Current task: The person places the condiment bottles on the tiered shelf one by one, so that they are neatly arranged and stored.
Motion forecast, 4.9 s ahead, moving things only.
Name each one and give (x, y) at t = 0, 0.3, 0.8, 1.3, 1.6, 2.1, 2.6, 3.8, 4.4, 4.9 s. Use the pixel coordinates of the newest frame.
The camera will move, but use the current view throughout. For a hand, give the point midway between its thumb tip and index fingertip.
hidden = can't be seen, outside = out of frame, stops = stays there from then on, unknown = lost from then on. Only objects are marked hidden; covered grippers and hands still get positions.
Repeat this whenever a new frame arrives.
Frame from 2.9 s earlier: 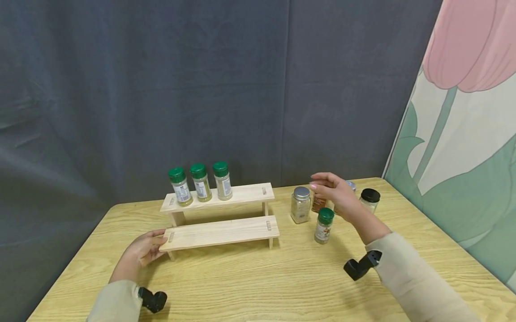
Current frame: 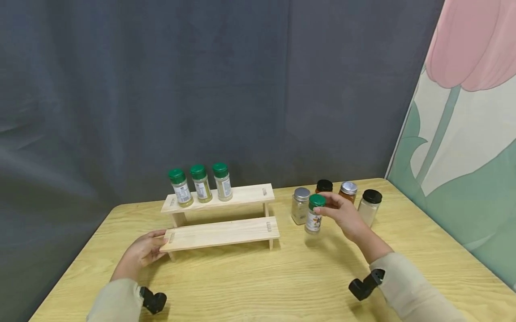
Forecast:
green-lidded spice bottle with black-lettered label: (315, 215) (298, 202) (269, 181) (247, 181) (242, 181) stops
right hand: (321, 202) (303, 189) (273, 168) (250, 167) (245, 167) (245, 168) (245, 170) (332, 178) (386, 185) (379, 198)

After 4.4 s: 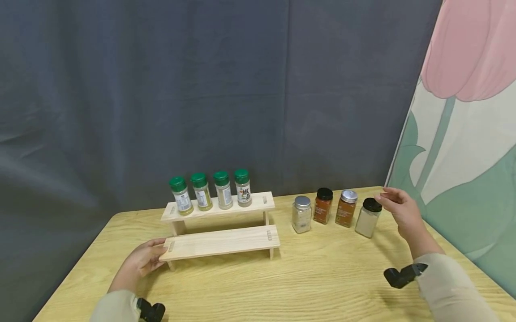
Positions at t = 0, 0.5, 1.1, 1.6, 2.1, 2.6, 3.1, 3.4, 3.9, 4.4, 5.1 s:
black-lidded jar of white powder: (368, 217) (368, 216) (368, 215) (370, 215) (370, 210) (360, 207) (338, 207) (323, 212) (298, 218) (273, 221) (241, 225)
right hand: (386, 192) (379, 206) (376, 211) (379, 209) (379, 204) (369, 201) (349, 201) (333, 204) (308, 211) (281, 213) (248, 217)

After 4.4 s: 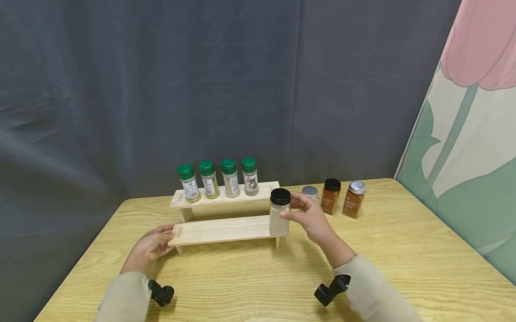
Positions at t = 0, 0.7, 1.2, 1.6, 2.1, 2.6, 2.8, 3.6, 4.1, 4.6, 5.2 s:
black-lidded jar of white powder: (280, 212) (248, 215) (220, 215) (205, 218) (192, 218) stops
right hand: (288, 205) (255, 207) (227, 206) (212, 209) (199, 211) (198, 213) (197, 213) (201, 210) (221, 209) (258, 208) (333, 200)

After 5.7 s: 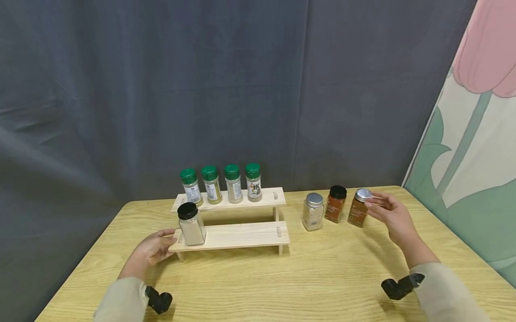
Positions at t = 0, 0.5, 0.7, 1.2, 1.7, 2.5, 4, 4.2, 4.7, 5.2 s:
silver-lidded jar of orange spice: (360, 207) (360, 207) (360, 207) (361, 207) (361, 206) (368, 201) (284, 218) (272, 219) (247, 220) (229, 222)
right hand: (375, 199) (378, 198) (374, 199) (369, 201) (370, 200) (377, 195) (291, 210) (281, 210) (254, 211) (235, 213)

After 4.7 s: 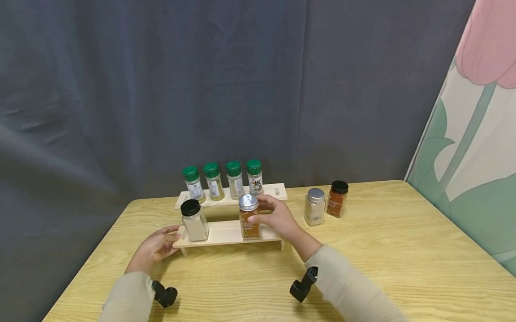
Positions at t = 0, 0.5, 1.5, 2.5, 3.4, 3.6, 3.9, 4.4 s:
silver-lidded jar of orange spice: (249, 216) (231, 218) (218, 219) stops
right hand: (256, 208) (237, 209) (225, 211) (234, 207) (293, 204) (315, 202) (335, 200) (353, 195)

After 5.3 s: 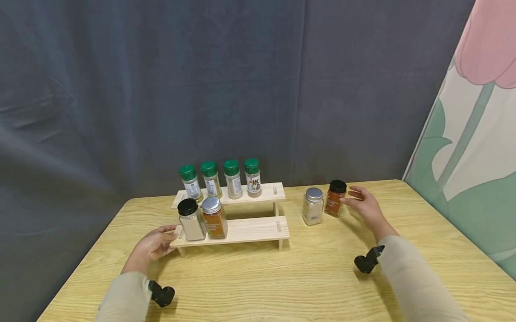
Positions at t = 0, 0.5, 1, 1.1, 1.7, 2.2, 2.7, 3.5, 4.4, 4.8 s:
black-lidded jar of red spice: (335, 199) (335, 198) (333, 197) (334, 197) (347, 196) (357, 201) (326, 207) (267, 216) (239, 216) (237, 216)
right hand: (353, 192) (347, 193) (345, 193) (346, 192) (360, 190) (367, 192) (339, 196) (276, 206) (248, 209) (246, 209)

